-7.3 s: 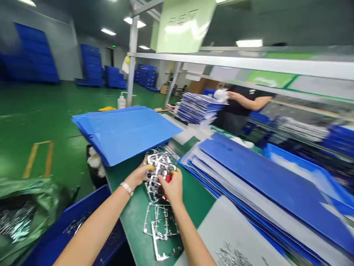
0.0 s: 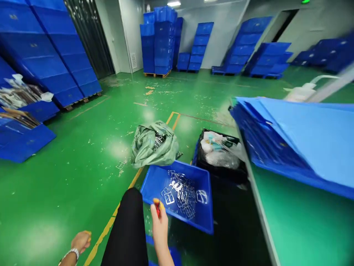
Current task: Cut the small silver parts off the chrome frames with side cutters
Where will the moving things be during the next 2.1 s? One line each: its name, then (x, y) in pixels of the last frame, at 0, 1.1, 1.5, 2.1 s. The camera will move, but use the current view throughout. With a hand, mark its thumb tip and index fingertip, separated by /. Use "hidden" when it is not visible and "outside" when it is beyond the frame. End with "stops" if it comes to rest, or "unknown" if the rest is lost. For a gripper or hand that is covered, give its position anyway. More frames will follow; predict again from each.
red-handled side cutters: (158, 209) (170, 223) (174, 228) outside

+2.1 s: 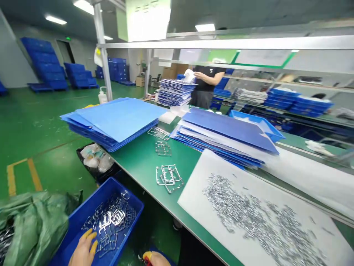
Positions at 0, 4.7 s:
red-handled side cutters: (147, 260) (152, 232)
chrome frame: (159, 134) (95, 220)
left hand: (95, 236)/(98, 232) (103, 235)/(101, 228)
right hand: outside/(141, 265) (150, 241)/(147, 234)

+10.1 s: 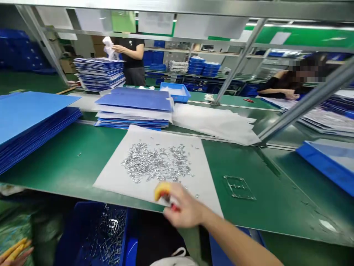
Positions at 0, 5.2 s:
red-handled side cutters: (172, 203) (209, 174)
right hand: (165, 210)/(157, 202) (206, 172)/(207, 169)

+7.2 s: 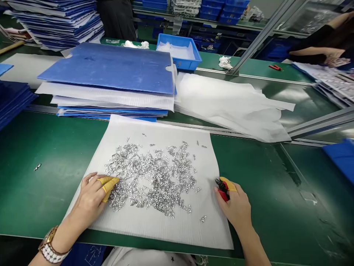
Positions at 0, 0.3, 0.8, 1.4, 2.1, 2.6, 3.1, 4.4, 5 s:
red-handled side cutters: (222, 189) (222, 189) (222, 189) (223, 188) (223, 187) (223, 188) (224, 189) outside (171, 184)
small silver part: hidden hidden hidden hidden (142, 179) (131, 161) (134, 162) (156, 254) (136, 165)
left hand: (108, 187)/(118, 180) (136, 177)/(148, 173) (128, 155)/(137, 154) (146, 186)/(147, 185) (139, 180)/(138, 179) (129, 162)/(128, 163) (133, 164)/(131, 163) (151, 264)/(156, 265) (135, 167)/(135, 163)
right hand: (215, 187)/(220, 183) (216, 187)/(220, 184) (216, 187)/(220, 187) (216, 186)/(221, 182) (219, 187)/(221, 182) (220, 187)/(222, 183) (222, 189)/(224, 190) outside (168, 185)/(166, 175)

